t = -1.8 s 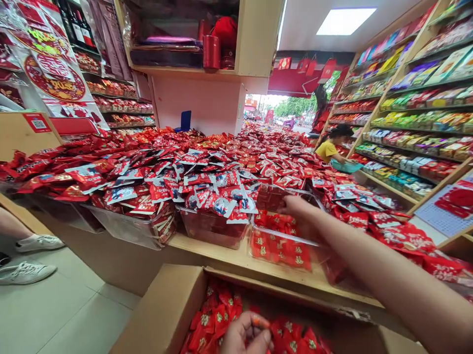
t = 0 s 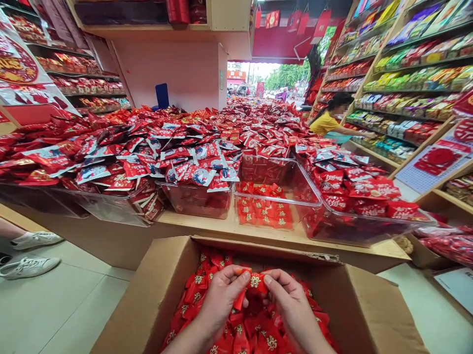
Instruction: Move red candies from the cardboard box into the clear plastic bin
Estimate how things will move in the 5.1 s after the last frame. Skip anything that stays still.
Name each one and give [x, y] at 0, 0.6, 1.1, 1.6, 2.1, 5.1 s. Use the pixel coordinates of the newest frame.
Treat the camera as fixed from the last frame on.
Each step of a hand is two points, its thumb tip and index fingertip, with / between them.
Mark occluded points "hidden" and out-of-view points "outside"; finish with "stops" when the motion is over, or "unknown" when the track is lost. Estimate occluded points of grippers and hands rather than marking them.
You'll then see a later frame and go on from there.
red candy with gold print: [239, 299] [239, 305] [237, 277] [241, 271] [250, 279] hidden
left hand: [251, 274]/[249, 276] [252, 274]/[250, 283] [242, 274]/[235, 265] [241, 270]/[233, 255] [256, 288]/[249, 274] [258, 327]/[263, 311]
right hand: [265, 276]/[263, 281] [265, 287]/[263, 256] [247, 187]/[248, 182] [250, 186]/[250, 186] [259, 279]/[254, 274] [259, 170]/[261, 171]

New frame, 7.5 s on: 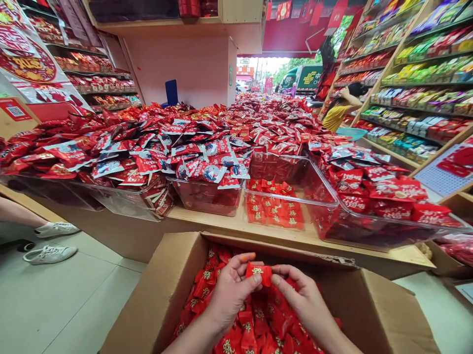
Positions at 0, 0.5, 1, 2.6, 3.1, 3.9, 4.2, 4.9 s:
red candy with gold print: [259, 273] [260, 281] [261, 297] [285, 164] hidden hidden hidden hidden
left hand: [262, 275]/[255, 255] [259, 272]/[252, 257] [267, 307]/[264, 269] unknown
right hand: [273, 276]/[269, 272] [268, 282]/[270, 292] [263, 298]/[258, 289] [298, 169]/[299, 170] unknown

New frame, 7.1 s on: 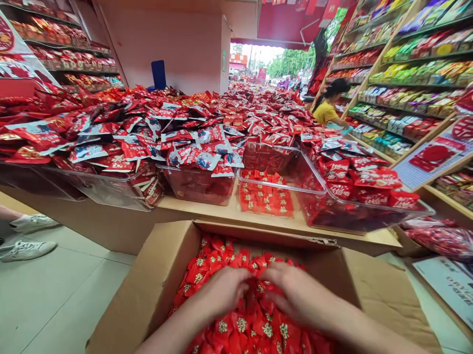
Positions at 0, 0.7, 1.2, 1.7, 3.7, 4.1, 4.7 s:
red candy with gold print: hidden [257, 269] [258, 259] [260, 270] hidden hidden hidden
left hand: [247, 286]/[255, 286] [257, 263]/[251, 259] [258, 262]/[252, 253] [263, 270]/[257, 266] [256, 325]/[257, 318] unknown
right hand: [269, 293]/[261, 288] [259, 265]/[260, 267] [262, 265]/[264, 256] [261, 276]/[261, 267] [273, 170]/[274, 173] [270, 310]/[256, 293] [269, 261]/[263, 266]

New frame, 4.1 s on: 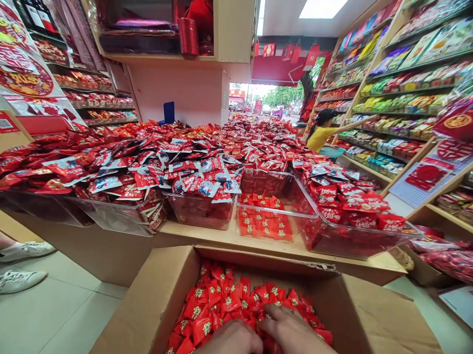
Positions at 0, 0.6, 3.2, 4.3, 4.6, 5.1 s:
right hand: [276, 353]/[259, 332] [270, 291]/[265, 297] [280, 193]/[279, 194] [273, 292]/[270, 298] [260, 307]/[264, 300] [269, 299]/[267, 289]

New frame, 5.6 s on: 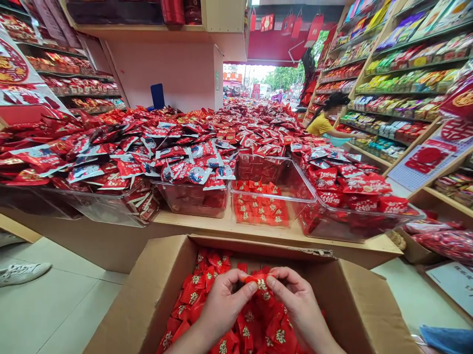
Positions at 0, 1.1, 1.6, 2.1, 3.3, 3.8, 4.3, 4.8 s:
red candy with gold print: [259, 283] [240, 187] hidden hidden hidden hidden hidden hidden
red candy with gold print: hidden hidden hidden [244, 285] [257, 286] [255, 281] [248, 279] [257, 284]
right hand: [270, 280]/[270, 279] [241, 196]/[247, 198] [242, 261]/[236, 268] [251, 296]/[244, 298] [264, 278]/[261, 273] [265, 280]/[262, 285] [259, 277]/[258, 279] [264, 272]/[266, 286]

